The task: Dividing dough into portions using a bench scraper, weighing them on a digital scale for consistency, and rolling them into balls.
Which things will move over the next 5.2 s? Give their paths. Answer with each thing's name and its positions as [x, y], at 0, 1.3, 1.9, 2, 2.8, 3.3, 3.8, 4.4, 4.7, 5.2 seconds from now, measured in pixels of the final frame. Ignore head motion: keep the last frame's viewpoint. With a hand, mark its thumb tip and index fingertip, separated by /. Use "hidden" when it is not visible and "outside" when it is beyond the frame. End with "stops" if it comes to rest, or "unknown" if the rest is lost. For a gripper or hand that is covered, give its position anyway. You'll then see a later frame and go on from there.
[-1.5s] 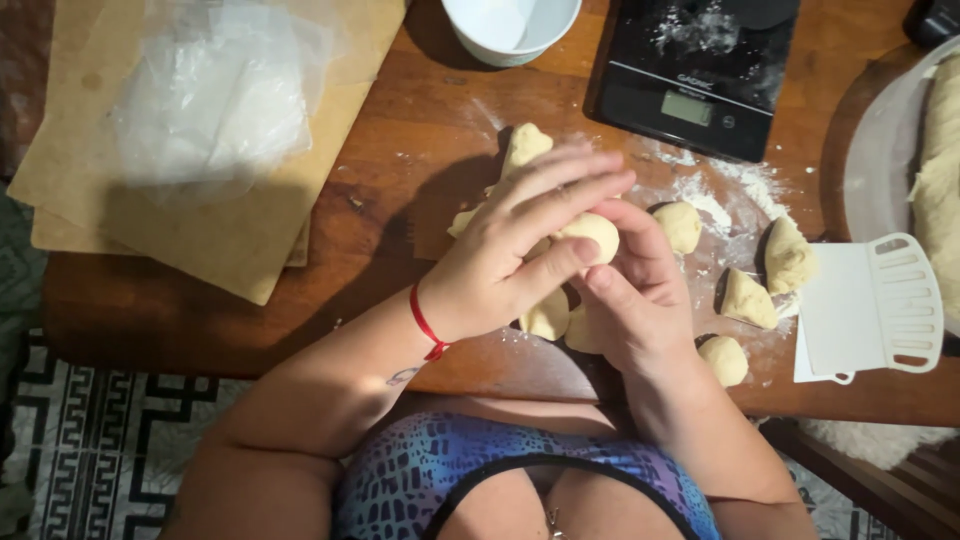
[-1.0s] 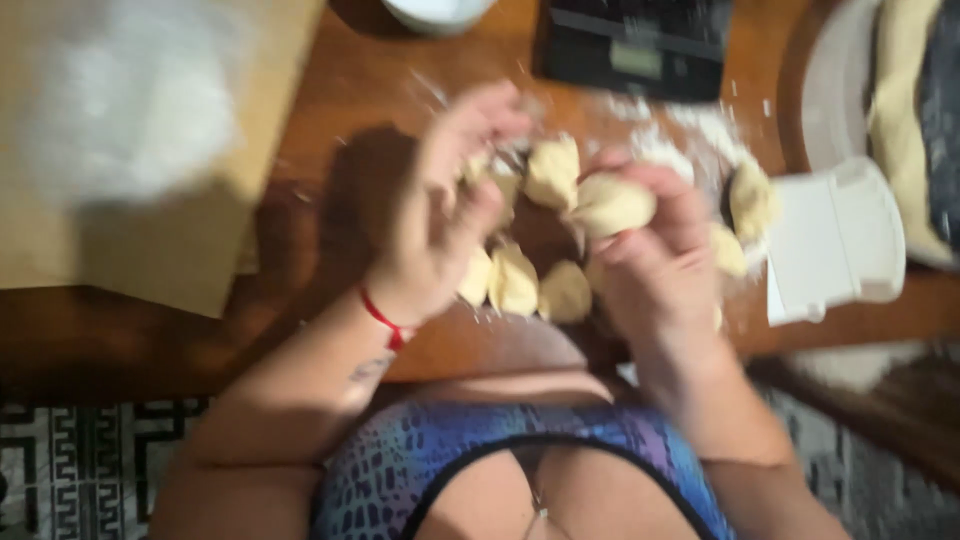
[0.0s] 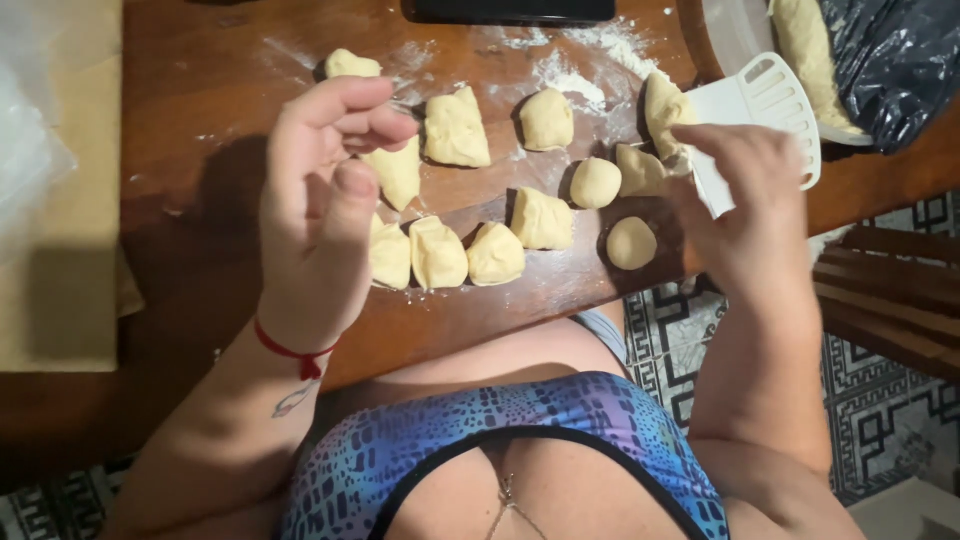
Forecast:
rounded dough piece: [547, 120] [547, 120] [518, 147] [474, 173] [405, 139] [405, 141] [413, 147] [441, 194] [448, 193] [449, 203]
left hand: [359, 168]/[378, 93] [332, 125]/[370, 85] [437, 173]/[414, 107] [468, 201]/[431, 111] [372, 144]/[386, 101] [390, 148]/[394, 94] [381, 142]/[394, 112] [445, 188]/[448, 162] [447, 191]/[434, 154] [451, 191]/[443, 168]
right hand: [661, 185]/[667, 140] outside [534, 159]/[529, 121] [493, 176]/[474, 133] [562, 74]/[547, 58] outside outside [482, 231]/[467, 162] [489, 221]/[478, 154] [467, 205]/[460, 174]

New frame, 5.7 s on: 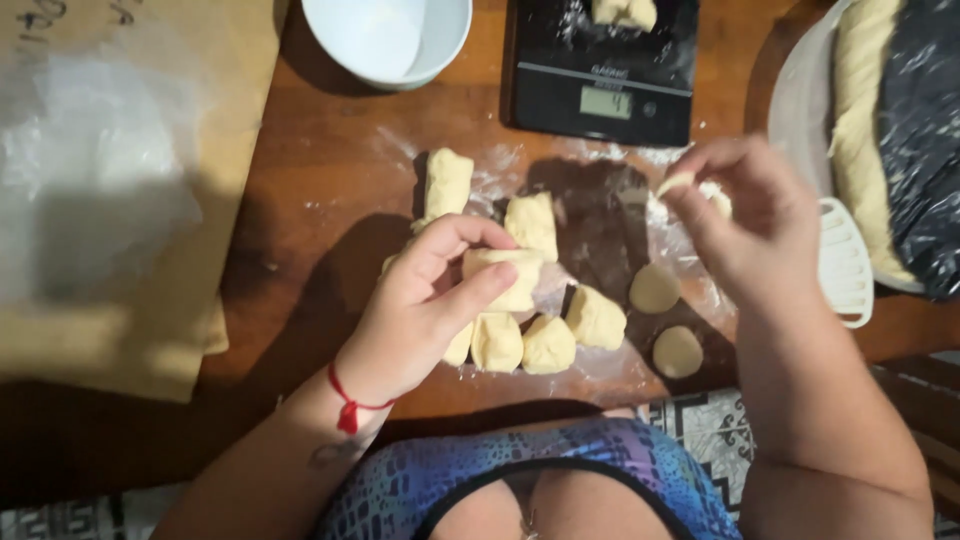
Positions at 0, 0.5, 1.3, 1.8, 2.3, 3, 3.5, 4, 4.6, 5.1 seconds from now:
folded dough piece: [624, 12] [624, 12] [624, 12] [624, 12] [625, 54] [597, 235] stops
rounded dough piece: [504, 279] [500, 270] [497, 253] [490, 257] [461, 230] [484, 246] [491, 257] [492, 253] [533, 78] hidden
squarish dough piece: [595, 318] [595, 318] [595, 318] [595, 318] [595, 318] [595, 318] [645, 91] [620, 5] [620, 5] [637, 5]
left hand: [505, 273]/[510, 249] [498, 264]/[510, 244] [483, 255]/[489, 224] [479, 252]/[473, 218] [446, 230]/[439, 193] [468, 242]/[465, 210] [481, 252]/[473, 216] [479, 247]/[477, 213] [592, 57]/[592, 54] [630, 26]/outside
right hand: [669, 186]/[676, 177] outside outside outside [602, 74]/[621, 46] [590, 359]/[606, 293] [654, 103]/[674, 68] outside [743, 34]/[749, 29] [626, 29]/outside

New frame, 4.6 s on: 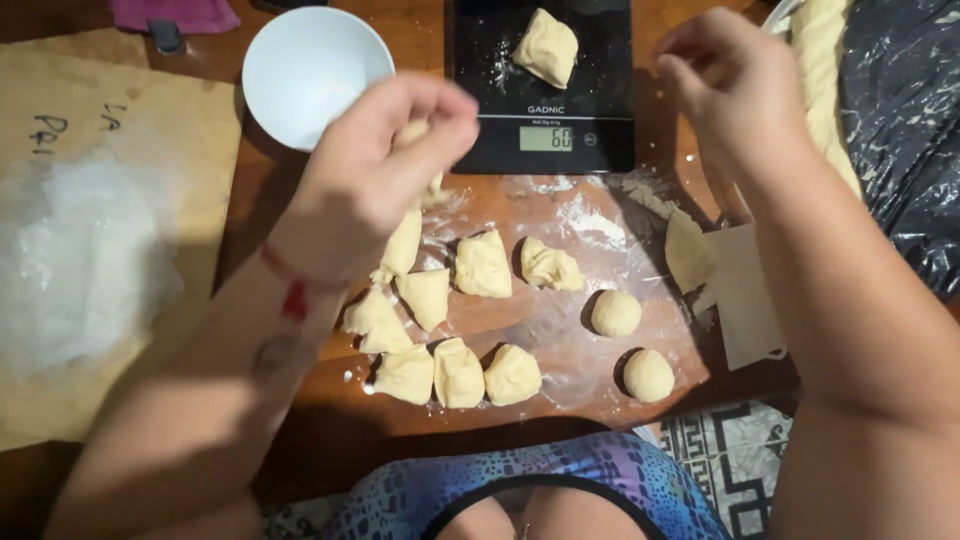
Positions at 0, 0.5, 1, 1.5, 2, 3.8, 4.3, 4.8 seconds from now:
rounded dough piece: [418, 147] hidden hidden hidden [513, 148] hidden hidden hidden
squarish dough piece: [546, 48] [559, 46] [574, 54] [568, 52] [567, 83] hidden [550, 309] [558, 317]
left hand: [463, 125]/[477, 116] [554, 66]/[568, 14] [549, 54]/[543, 47] [555, 57]/outside [521, 149]/[526, 116] [514, 81]/[516, 58] unknown
right hand: [659, 62]/[663, 57] [546, 72]/[570, 27] [596, 51]/[603, 40] [729, 55]/[739, 42] [762, 256]/[763, 247] unknown

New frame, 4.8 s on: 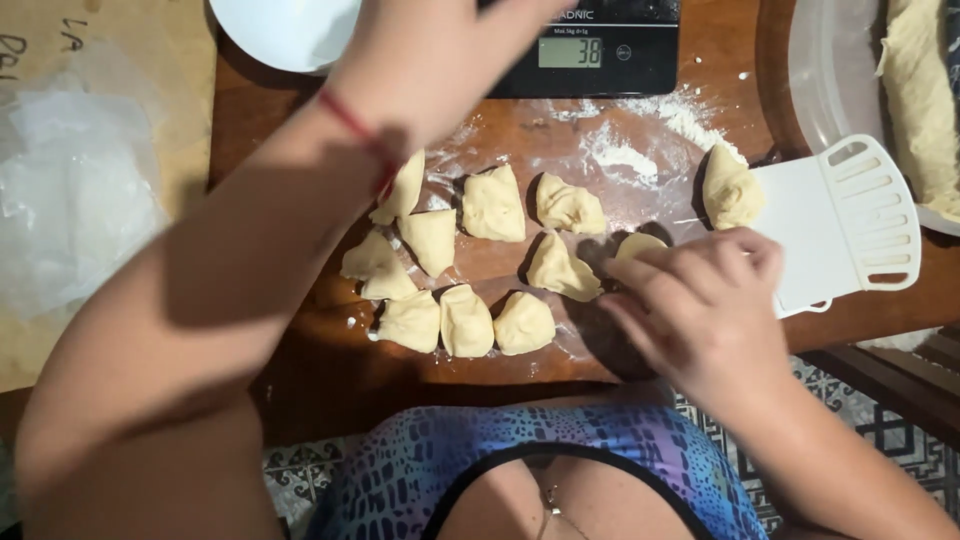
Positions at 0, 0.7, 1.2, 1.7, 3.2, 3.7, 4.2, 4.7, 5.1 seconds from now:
wedge-shaped dough piece: [730, 187] [730, 187] [743, 195] [657, 259] [411, 223] [417, 219] [428, 217] [424, 223] [429, 248]
white plastic bench scraper: [833, 225] [833, 225] [803, 251] [738, 238] stops
left hand: outside [535, 182]/[540, 154] [701, 246]/[679, 167] [640, 257]/[666, 225] [406, 233]/[427, 180] [410, 229]/[431, 179] [417, 224]/[439, 184] [420, 232]/[433, 181] [445, 265]/[420, 213]
right hand: [599, 304]/[614, 268] [709, 215]/[794, 163] [738, 215]/[788, 210] [682, 277]/[734, 188] unknown

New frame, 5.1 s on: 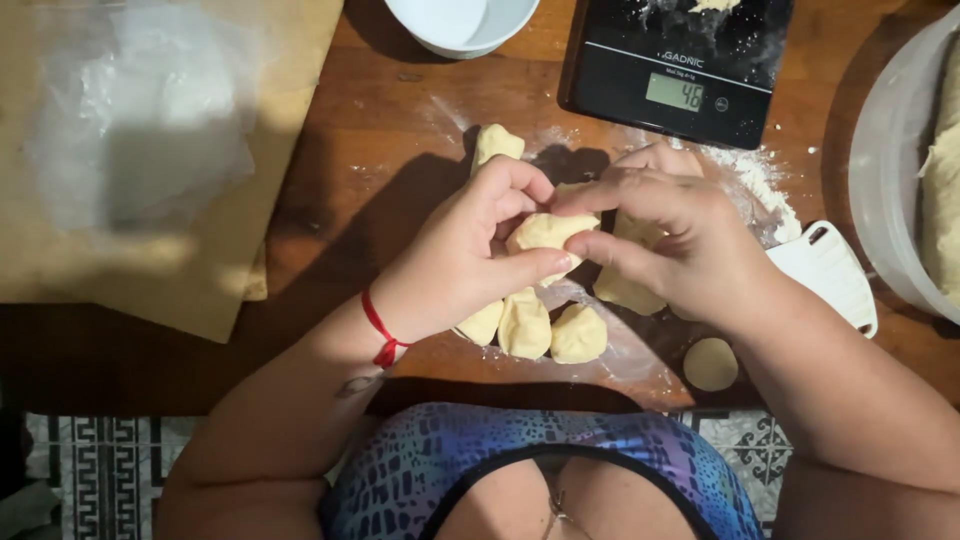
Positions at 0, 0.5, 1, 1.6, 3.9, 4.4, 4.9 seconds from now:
rounded dough piece: [715, 4] [715, 4] [715, 4] [715, 4] hidden [786, 300] [603, 387]
wedge-shaped dough piece: [550, 243] [556, 245] [538, 225] [534, 228] [557, 144] [567, 124] [567, 124]
left hand: [566, 262]/[551, 208] [553, 254]/[562, 221] [546, 233]/[548, 194] [543, 228]/[549, 197] [572, 140]/[576, 123] [673, 236]/[690, 154] [572, 357]/[583, 340]
right hand: [576, 257]/[561, 211] [673, 144]/[684, 141] outside outside unknown

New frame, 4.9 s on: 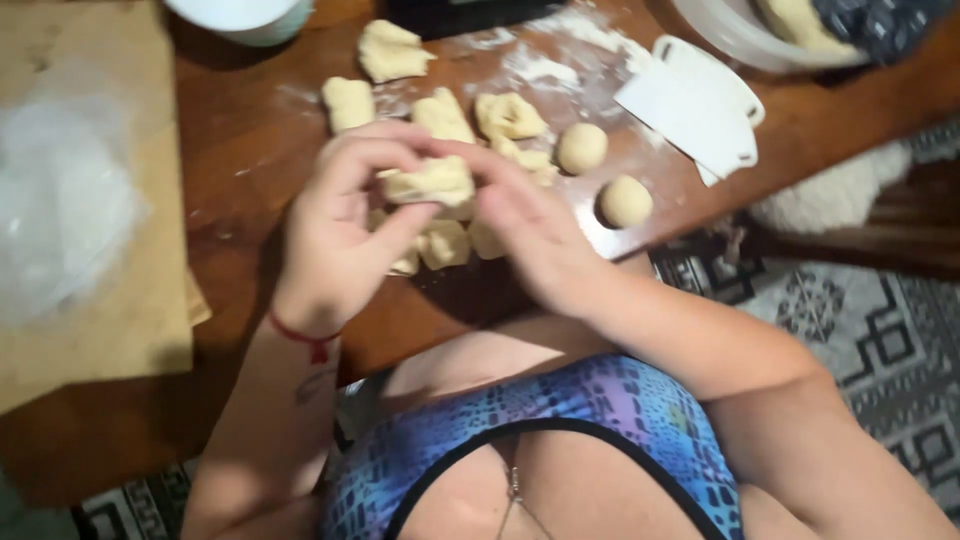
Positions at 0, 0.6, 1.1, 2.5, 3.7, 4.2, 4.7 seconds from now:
rounded dough piece: [429, 183] [349, 147] [349, 144] [320, 134] [344, 166] [328, 118] [319, 153]
left hand: [433, 200]/[417, 169] [348, 167]/[327, 127] [334, 145]/[312, 105] [320, 148]/[316, 99] [292, 131]/[340, 106] [340, 155]/[314, 94] [305, 147]/[322, 102]
right hand: [479, 196]/[438, 148] [361, 170]/[356, 76] [359, 105]/[350, 69] [335, 220]/[322, 117] [353, 174]/[342, 136] [358, 152]/[353, 115] [339, 199]/[325, 137]

